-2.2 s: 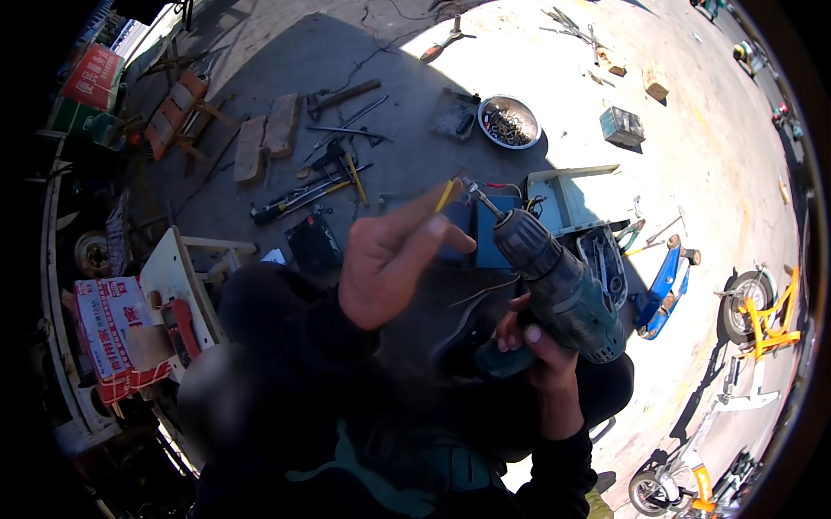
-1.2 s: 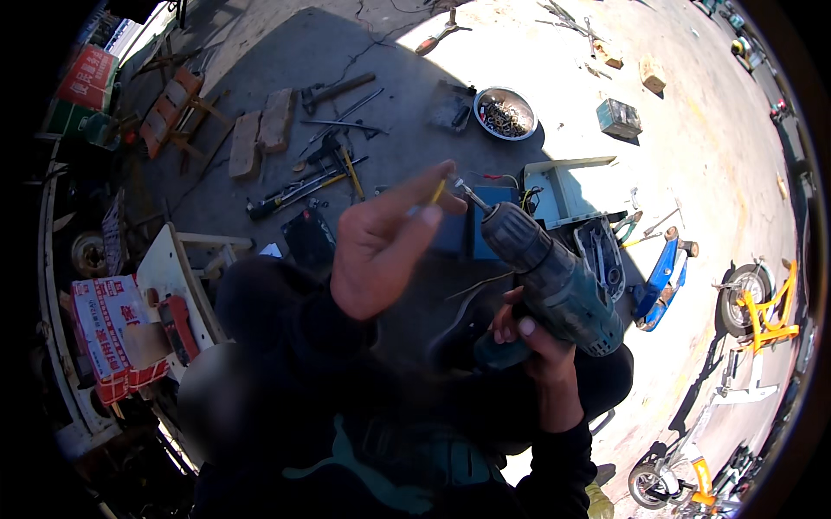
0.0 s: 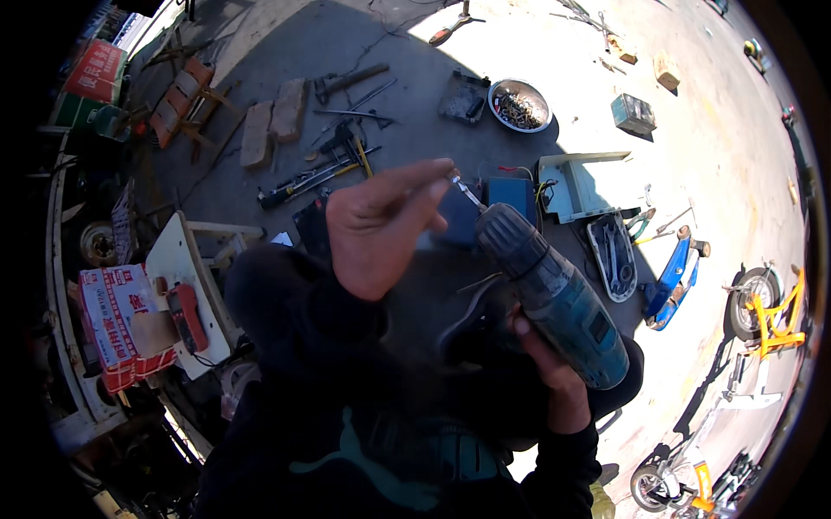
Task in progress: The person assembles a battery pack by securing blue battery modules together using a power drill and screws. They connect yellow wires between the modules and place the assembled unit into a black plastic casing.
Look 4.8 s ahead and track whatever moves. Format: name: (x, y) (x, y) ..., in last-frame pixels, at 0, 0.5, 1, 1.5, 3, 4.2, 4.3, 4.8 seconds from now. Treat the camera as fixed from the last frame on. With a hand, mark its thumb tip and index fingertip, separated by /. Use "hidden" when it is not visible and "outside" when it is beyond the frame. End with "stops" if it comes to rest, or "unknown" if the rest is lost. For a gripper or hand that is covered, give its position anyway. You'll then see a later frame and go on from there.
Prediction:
teal cordless drill: (558, 298) (557, 308) (559, 187) (486, 161) (428, 147) stops
left hand: (434, 189)/(443, 161) (447, 192)/(460, 163) (471, 149)/(479, 138) (447, 188)/(453, 181) (437, 192)/(438, 189) stops
right hand: (537, 316)/(525, 296) (524, 330)/(531, 315) (527, 210)/(531, 206) (480, 191)/(489, 180) (445, 166)/(454, 158) (449, 165)/(457, 160) (449, 168)/(456, 159) (448, 166)/(459, 165)

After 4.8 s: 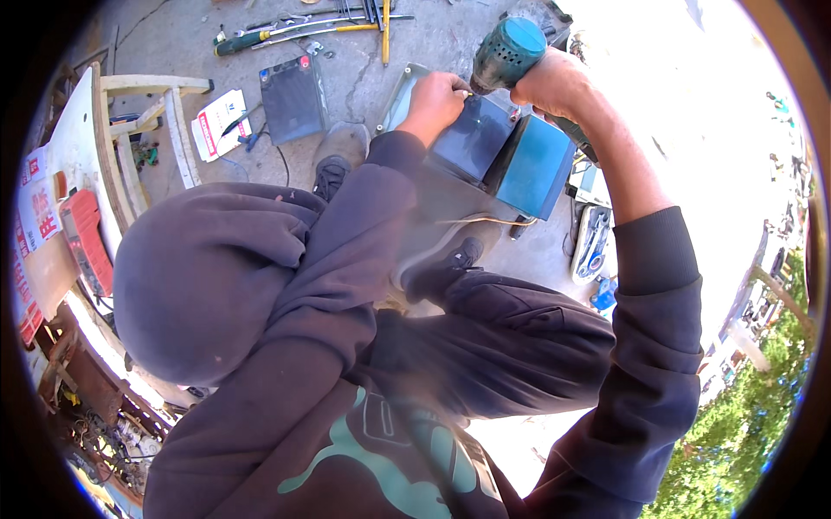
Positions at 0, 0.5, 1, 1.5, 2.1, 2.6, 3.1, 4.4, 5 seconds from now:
teal cordless drill: (510, 56) (512, 56) (510, 55) (506, 56) (501, 57) (508, 56) (732, 245) (533, 241) (533, 241)
yellow jumper wire: (462, 93) (461, 92) (461, 91) (459, 90) (455, 87) (455, 88) (445, 85) stops
left hand: (466, 93)/(466, 90) (463, 93)/(465, 88) (463, 92)/(459, 86) (463, 91)/(458, 84) (461, 92)/(461, 82) (457, 97)/(457, 83) (425, 96)/(412, 70) (443, 103)/(465, 123) (427, 125)/(431, 121)
right hand: (520, 93)/(528, 97) (523, 92)/(530, 96) (525, 92)/(530, 93) (524, 92)/(526, 79) (526, 91)/(528, 76) (536, 94)/(537, 78) (698, 246)/(706, 213) (614, 231)/(636, 204) (517, 196)/(545, 159)

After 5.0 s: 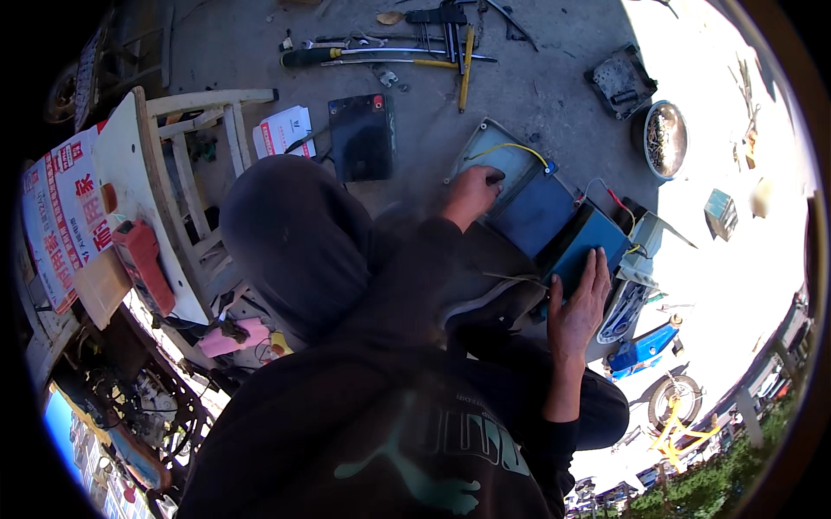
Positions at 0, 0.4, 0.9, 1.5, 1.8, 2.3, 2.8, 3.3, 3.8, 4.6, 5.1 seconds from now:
yellow jumper wire: (508, 145) (508, 145) (508, 145) (530, 164) (552, 187) (552, 221) (581, 260) (585, 275) stops
blue battery module with dark side: (534, 213) (534, 213) (557, 212) (553, 215) (548, 196) (555, 205) (557, 207) (554, 218) (554, 218) (544, 225) (542, 222)
grey plastic battery casing tray: (495, 166) (495, 166) (495, 166) (495, 166) (495, 166) (495, 166) (495, 166) (495, 166) (504, 172) (484, 207) (480, 210)
left hand: (492, 175)/(497, 171) (504, 181)/(498, 186) (520, 193)/(513, 193) (550, 191)/(540, 178) (554, 214)/(529, 163) (559, 213)/(527, 165) (574, 227)/(536, 174) (489, 155)/(477, 138) (487, 159)/(471, 150) (466, 198)/(455, 202) (463, 200)/(451, 205)
right hand: (561, 277)/(596, 250) (516, 262)/(562, 234) (524, 208)/(577, 242) (534, 215)/(574, 235) (544, 218)/(553, 207) (531, 249)/(581, 239) (561, 254)/(607, 264) (563, 251)/(613, 261) (565, 263)/(612, 268) (513, 238)/(576, 237) (518, 240)/(580, 239)

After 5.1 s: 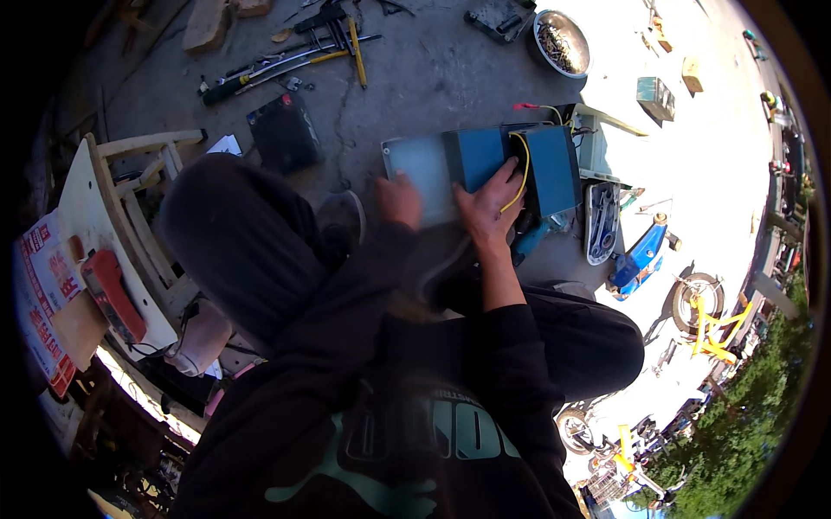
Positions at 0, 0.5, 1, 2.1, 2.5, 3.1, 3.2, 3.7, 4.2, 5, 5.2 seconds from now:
yellow jumper wire: (525, 175) (539, 172) (531, 164) (517, 201) (502, 206) (498, 195) (494, 192) (490, 166) (487, 155) (647, 184) (613, 184)
blue battery module with dark side: (479, 162) (464, 179) (446, 205) (484, 177) stops
blue battery module: (552, 170) (551, 171) (538, 181) (547, 166) stops
grey plastic battery casing tray: (419, 178) (417, 183) (407, 200) (425, 202) stops
black battery with red terminal: (284, 132) (284, 132) (284, 132) (284, 132) (284, 132) (284, 132) (284, 132) (283, 131) (308, 126) (378, 108) (395, 111)
left hand: (398, 171)/(390, 182) (379, 162)/(374, 182) (362, 182)/(360, 193) (414, 172)/(397, 147) outside (208, 108)/(195, 81) (259, 123)/(211, 118) (307, 137)/(242, 137) (322, 145)/(272, 112) (382, 125)/(359, 76) (400, 109)/(391, 90)
right hand: (460, 183)/(518, 158) (448, 330)/(447, 271) (535, 224)/(545, 190) (514, 179)/(510, 160) (447, 169)/(446, 162) (448, 170)/(447, 165) (449, 174)/(448, 171) (457, 180)/(460, 173) (460, 181)/(462, 172) (455, 159)/(464, 150) (461, 159)/(466, 149)

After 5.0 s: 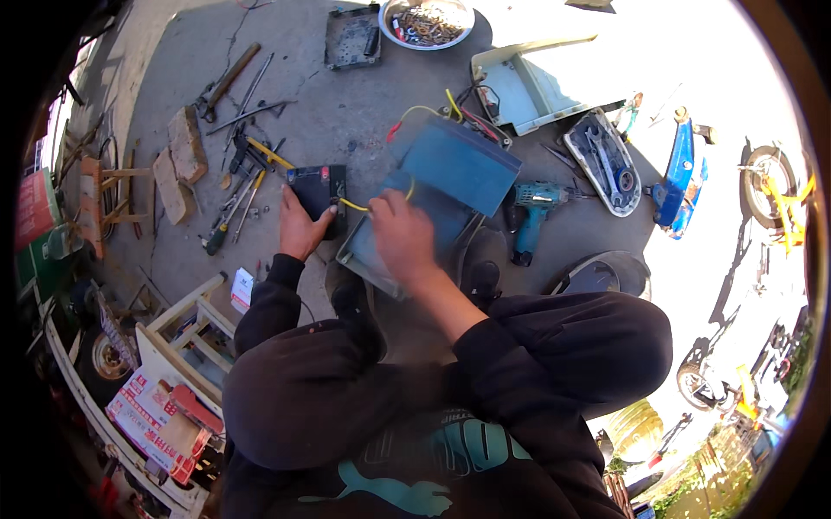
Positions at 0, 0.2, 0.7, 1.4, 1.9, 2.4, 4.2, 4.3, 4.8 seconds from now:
yellow jumper wire: (379, 208) (378, 203) (396, 212) (410, 211) (398, 218) (398, 214) (419, 213) (419, 212) (393, 213)
left hand: (329, 209)/(287, 183) (314, 201)/(306, 186) (355, 226)/(363, 218) (277, 220)/(275, 208) (276, 224)/(275, 212) (283, 210)/(281, 203) (273, 220)/(270, 216) (274, 221)/(270, 216) (266, 217)/(265, 214)
right hand: (374, 217)/(374, 205) (377, 214)/(375, 203) (391, 223)/(387, 215) (400, 222)/(395, 215) (390, 228)/(388, 218) (394, 225)/(391, 210) (405, 222)/(399, 211) (405, 222)/(399, 211) (390, 224)/(385, 214)

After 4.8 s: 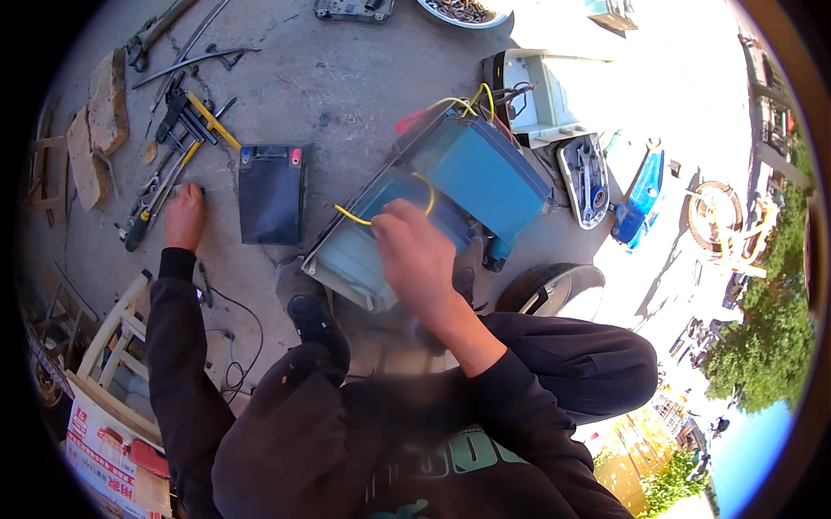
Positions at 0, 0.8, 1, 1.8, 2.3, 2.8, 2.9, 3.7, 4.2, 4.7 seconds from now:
left hand: (194, 198)/(193, 195) (273, 212)/(274, 194) (320, 203)/(318, 184) (317, 198)/(312, 183) (320, 212)/(313, 195) (319, 214)/(316, 198) (319, 213)/(316, 197) (309, 229)/(305, 214) (312, 208)/(295, 177) (322, 193)/(274, 145)
right hand: (381, 233)/(379, 223) (372, 214)/(370, 201) (368, 217)/(366, 205) (357, 218)/(354, 207) (363, 227)/(356, 215) (365, 230)/(358, 218) (366, 231)/(359, 219) (320, 231)/(315, 213) (323, 186)/(322, 177) (331, 154)/(333, 148)

